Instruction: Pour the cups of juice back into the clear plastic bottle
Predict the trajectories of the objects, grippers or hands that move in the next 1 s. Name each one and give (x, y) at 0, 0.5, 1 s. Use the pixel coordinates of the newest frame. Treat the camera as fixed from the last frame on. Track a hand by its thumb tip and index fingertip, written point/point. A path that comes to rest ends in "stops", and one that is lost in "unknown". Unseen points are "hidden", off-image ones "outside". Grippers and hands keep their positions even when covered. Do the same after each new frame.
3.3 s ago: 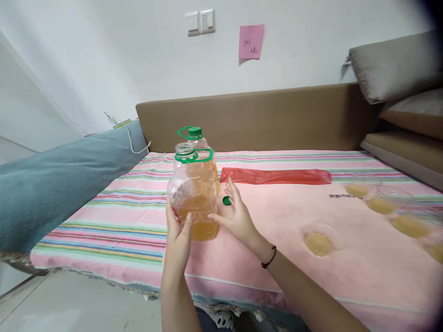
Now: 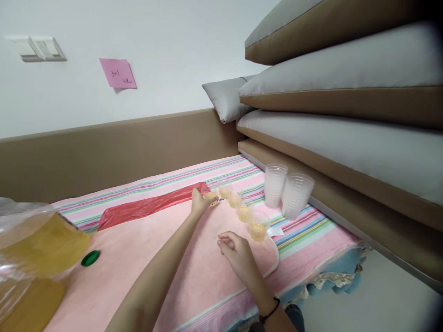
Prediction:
left hand: (215, 193)/(204, 186) (282, 179)/(285, 175) (296, 186)/(300, 183)
right hand: (219, 240)/(216, 240) (296, 214)/(294, 206) (301, 199)/(307, 188)

